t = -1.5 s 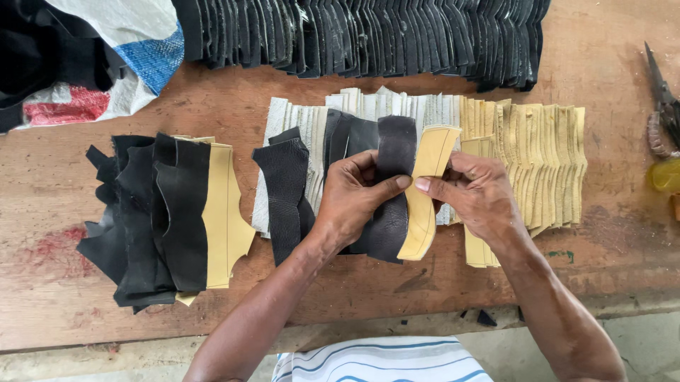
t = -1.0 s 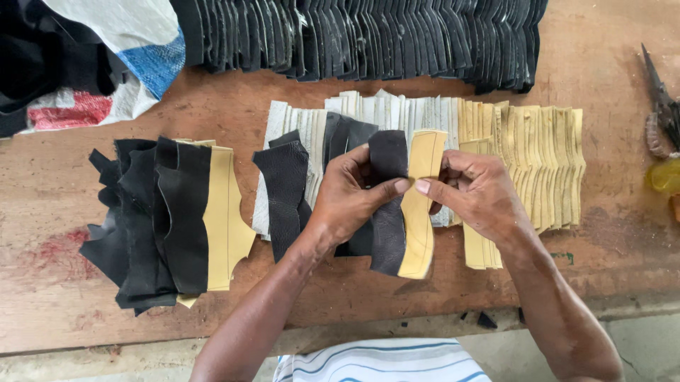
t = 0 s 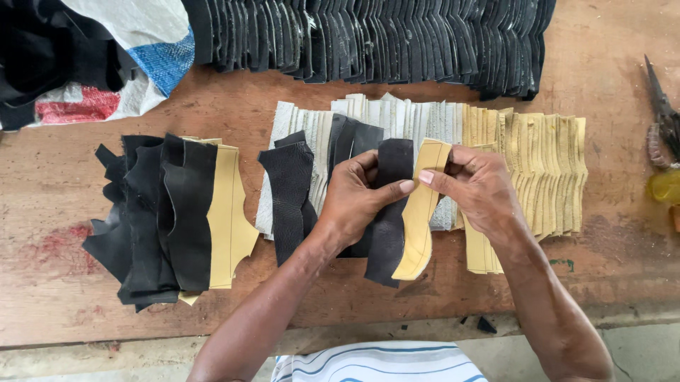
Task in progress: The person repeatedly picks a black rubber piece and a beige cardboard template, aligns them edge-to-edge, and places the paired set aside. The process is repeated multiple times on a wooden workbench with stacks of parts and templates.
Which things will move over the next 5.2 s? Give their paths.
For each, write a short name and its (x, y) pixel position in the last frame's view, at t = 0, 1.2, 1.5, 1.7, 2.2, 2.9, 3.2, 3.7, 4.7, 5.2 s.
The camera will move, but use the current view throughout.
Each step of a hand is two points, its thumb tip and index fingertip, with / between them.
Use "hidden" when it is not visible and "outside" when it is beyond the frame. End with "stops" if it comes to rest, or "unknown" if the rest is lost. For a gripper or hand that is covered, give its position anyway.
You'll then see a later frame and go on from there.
beige template piece: (420, 210) (415, 208) (415, 208) (415, 211) (416, 218) (414, 218) (411, 221) (411, 219) (412, 225) (418, 228)
left hand: (410, 185)/(409, 162) (399, 173)/(398, 157) (401, 177)/(400, 160) (403, 179)/(403, 162) (407, 190)/(407, 168) (405, 185)/(403, 158) (401, 180)/(401, 158) (397, 175)/(398, 156) (399, 180)/(400, 156) (398, 181)/(399, 160)
right hand: (425, 176)/(424, 163) (423, 175)/(425, 160) (420, 176)/(423, 162) (420, 178)/(423, 164) (419, 185)/(418, 176) (417, 181)/(415, 171) (423, 179)/(420, 168) (420, 181)/(423, 165) (419, 186)/(415, 175) (421, 185)/(421, 179)

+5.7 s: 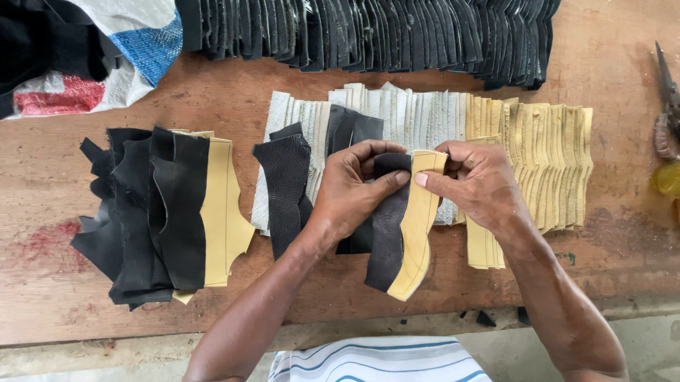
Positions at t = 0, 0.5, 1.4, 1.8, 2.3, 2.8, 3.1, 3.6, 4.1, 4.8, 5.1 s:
black rubber piece: (388, 223) (386, 224) (388, 227) (401, 225) (402, 224) (405, 226) (407, 228) (410, 235) (409, 225) (411, 153) (432, 186)
beige template piece: (418, 224) (416, 226) (418, 229) (429, 228) (429, 227) (432, 229) (434, 231) (435, 236) (437, 226) (391, 126) (399, 195)
left hand: (406, 178)/(404, 154) (402, 172)/(401, 150) (404, 177)/(403, 159) (406, 181)/(408, 166) (411, 181)/(412, 172) (411, 180)/(415, 169) (409, 182)/(413, 170) (405, 185)/(409, 173) (415, 198)/(412, 175) (394, 181)/(378, 132) (404, 183)/(410, 162)
right hand: (420, 179)/(419, 168) (421, 176)/(421, 162) (419, 177)/(419, 168) (424, 172)/(425, 167) (425, 171)/(428, 162) (427, 173)/(427, 166) (426, 175)/(426, 169) (420, 179)/(419, 177) (420, 173)/(420, 165) (459, 168)/(441, 136) (440, 175)/(453, 135)

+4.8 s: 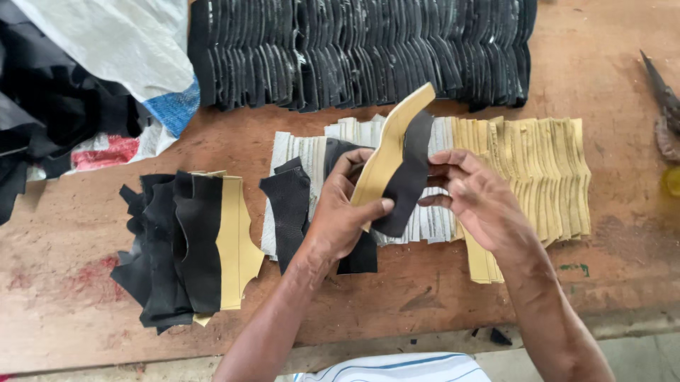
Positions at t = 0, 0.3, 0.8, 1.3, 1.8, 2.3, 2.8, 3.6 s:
black rubber piece: (409, 175) (434, 205) (433, 220) (429, 217) (434, 204) (433, 210) (436, 212) (437, 217)
beige template piece: (388, 152) (402, 216) (397, 226) (395, 222) (398, 218) (399, 220) (402, 222) (407, 222)
left hand: (394, 202)/(376, 158) (404, 204)/(410, 183) (411, 208)/(409, 191) (404, 198)/(402, 186) (410, 201)/(406, 191) (412, 201)/(412, 186) (405, 197)/(410, 185) (404, 190)/(407, 183)
right hand: (453, 185)/(437, 157) (440, 194)/(450, 155) (427, 209)/(429, 195) (427, 199)/(432, 189) (426, 205)/(424, 182) (424, 205)/(422, 188) (422, 206)/(423, 187) (423, 196)/(421, 184)

